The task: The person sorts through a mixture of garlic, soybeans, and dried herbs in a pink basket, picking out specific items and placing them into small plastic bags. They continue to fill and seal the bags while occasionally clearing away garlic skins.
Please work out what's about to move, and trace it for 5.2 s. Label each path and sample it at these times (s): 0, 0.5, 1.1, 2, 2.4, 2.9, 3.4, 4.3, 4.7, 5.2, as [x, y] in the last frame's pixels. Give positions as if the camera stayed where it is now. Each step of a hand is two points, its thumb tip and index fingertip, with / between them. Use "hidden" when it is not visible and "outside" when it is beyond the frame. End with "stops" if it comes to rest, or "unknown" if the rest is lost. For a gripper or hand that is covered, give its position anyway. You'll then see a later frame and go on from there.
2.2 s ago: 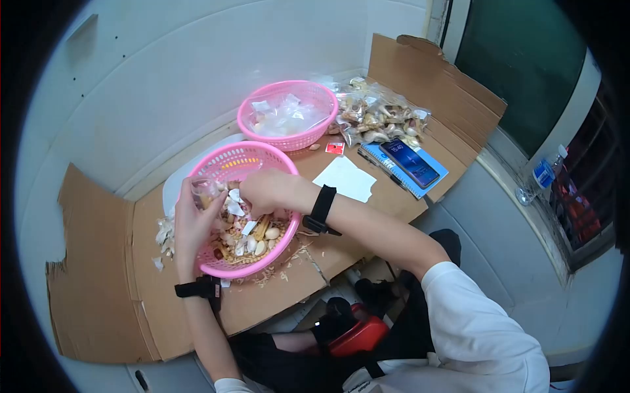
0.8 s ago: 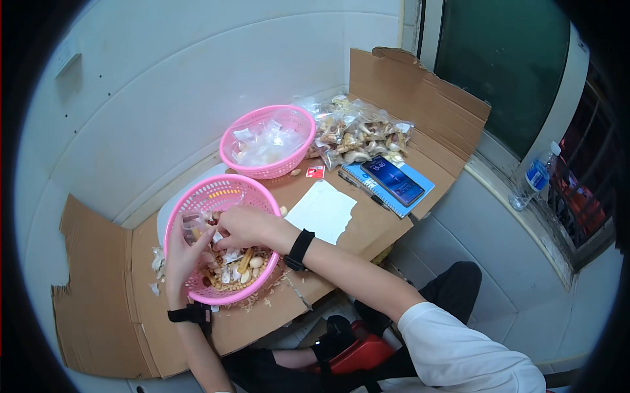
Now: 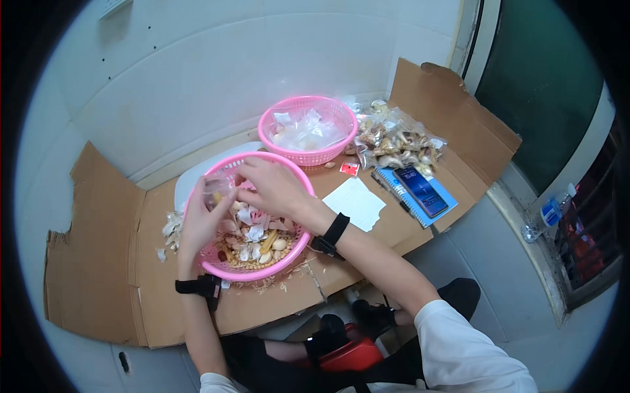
small open clear zip bag with dried herb pieces: [218, 192] [212, 191] [212, 190] [212, 191] [212, 191] [214, 190] [223, 192] [228, 201] stops
small sealed clear bag of dried ingredients: hidden [398, 123] [424, 119] [439, 115] [423, 130] [407, 135] stops
left hand: [236, 194]/[224, 180] [228, 188]/[213, 177] [228, 189]/[214, 177] [227, 190]/[215, 179] [228, 191]/[215, 181] [228, 191]/[215, 182] [237, 198]/[223, 186] [248, 207]/[235, 193] [246, 206]/[234, 191] [244, 203]/[228, 188]
right hand: [240, 191]/[245, 186] [400, 119]/[401, 107] [442, 122]/[439, 119] [454, 124]/[452, 121] [432, 125]/[435, 125] [362, 116]/[355, 114] [261, 201]/[259, 196] [255, 205]/[265, 203] [256, 205]/[254, 200] [249, 204]/[248, 200]

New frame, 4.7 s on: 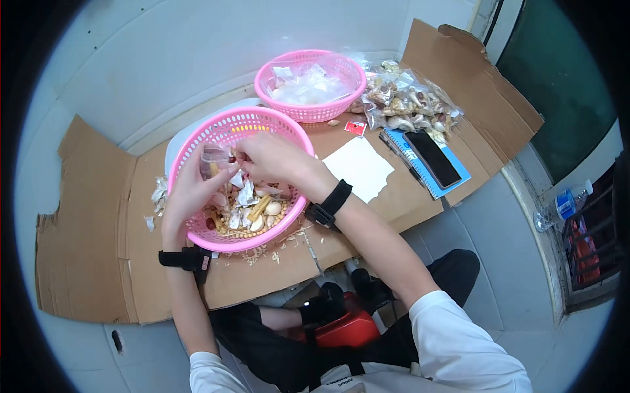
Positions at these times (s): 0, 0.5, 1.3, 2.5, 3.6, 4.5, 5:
right hand: [248, 165]/[246, 160] [239, 165]/[239, 160] [221, 136]/[228, 141] [243, 169]/[249, 163] [248, 182]/[250, 182] [237, 152]/[217, 147] [247, 162]/[242, 160]

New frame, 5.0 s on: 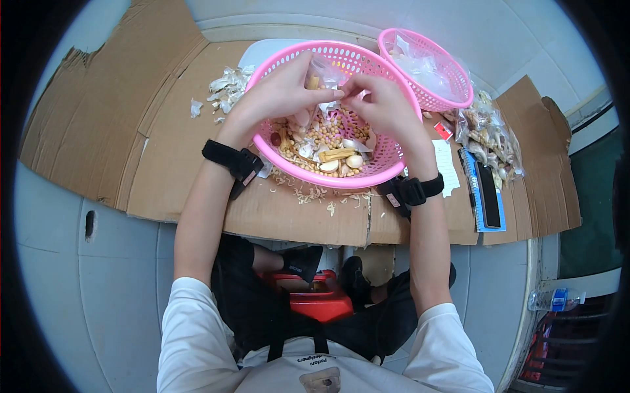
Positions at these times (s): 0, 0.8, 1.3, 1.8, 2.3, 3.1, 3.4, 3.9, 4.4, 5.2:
left hand: [338, 94]/[322, 69] [339, 96]/[319, 77] [340, 96]/[317, 74] [338, 95]/[317, 71] [338, 97]/[322, 71] [340, 98]/[323, 73] [337, 98]/[324, 71] [337, 90]/[318, 68] [337, 90]/[320, 67] [331, 97]/[329, 96]
right hand: [350, 101]/[344, 96] [343, 127]/[336, 118] [344, 128]/[329, 127] [341, 124]/[330, 119] [358, 79]/[347, 60] [353, 86]/[337, 61] [353, 85]/[341, 58] [348, 97]/[344, 90] [343, 123]/[341, 117] [342, 121]/[343, 118]

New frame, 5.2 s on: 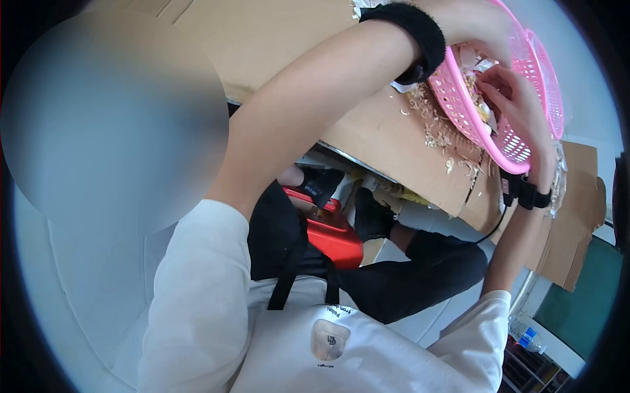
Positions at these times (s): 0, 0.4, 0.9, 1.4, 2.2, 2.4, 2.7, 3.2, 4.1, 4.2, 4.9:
small open clear zip bag with dried herb pieces: [511, 42] [519, 48] [494, 38] [501, 48] [503, 37] stops
left hand: [514, 67]/[500, 58] [528, 70]/[511, 70] [504, 73]/[493, 39] [506, 79]/[500, 49] [519, 68]/[504, 31] [516, 68]/[502, 31] [516, 68]/[502, 31] [515, 68]/[501, 33] [514, 69]/[502, 37] stops
right hand: [482, 82]/[480, 79] [486, 86]/[488, 84] [524, 61]/[514, 55] [534, 63]/[524, 64] [486, 101]/[481, 90] [486, 103]/[483, 95] [489, 101]/[488, 91] [489, 112]/[482, 103] [487, 105]/[483, 99] stops

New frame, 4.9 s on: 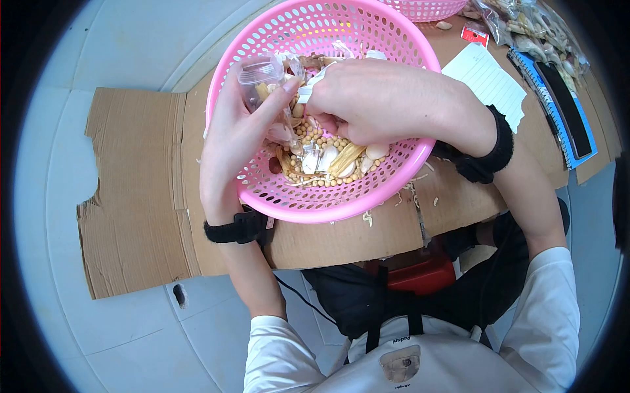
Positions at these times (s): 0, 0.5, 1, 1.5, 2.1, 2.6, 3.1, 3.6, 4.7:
small open clear zip bag with dried herb pieces: [261, 82] [261, 82] [261, 81] [261, 81] [262, 82] [262, 82] [261, 82] [262, 83] [285, 105]
left hand: [298, 81]/[276, 62] [298, 80]/[275, 63] [296, 80]/[274, 62] [296, 81]/[275, 63] [298, 82]/[275, 64] [297, 82]/[276, 66] [297, 80]/[278, 66] [290, 80]/[275, 67] [310, 113]/[299, 79]
right hand: [346, 123]/[342, 116] [342, 116]/[326, 112] [336, 121]/[325, 123] [336, 123]/[326, 124] [339, 118]/[331, 114] [338, 117]/[328, 114] [336, 121]/[327, 117] [325, 107]/[329, 107] [300, 89]/[316, 95]

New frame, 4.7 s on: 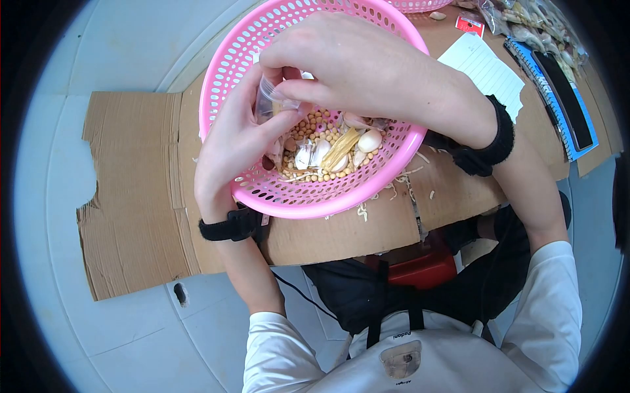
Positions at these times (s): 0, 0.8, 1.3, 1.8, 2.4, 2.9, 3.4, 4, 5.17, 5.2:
small open clear zip bag with dried herb pieces: [276, 100] [276, 93] [223, 76] [242, 64] [243, 65] [243, 62] [245, 64] [241, 70] [232, 75] [230, 77]
left hand: [301, 107]/[289, 74] [299, 101]/[286, 69] [241, 75]/[228, 68] [256, 77]/[234, 73] [256, 83]/[235, 76] [257, 84]/[235, 73] [258, 84]/[236, 68] [256, 91]/[237, 73] [239, 87]/[224, 67] [238, 90]/[224, 70]
right hand: [287, 84]/[304, 90] [291, 72]/[309, 79] [256, 95]/[269, 101] [321, 122]/[300, 113] [330, 133]/[312, 122] [329, 134]/[325, 123] [325, 134]/[328, 123] [302, 121]/[311, 107] [303, 102]/[299, 93] [308, 112]/[301, 102]

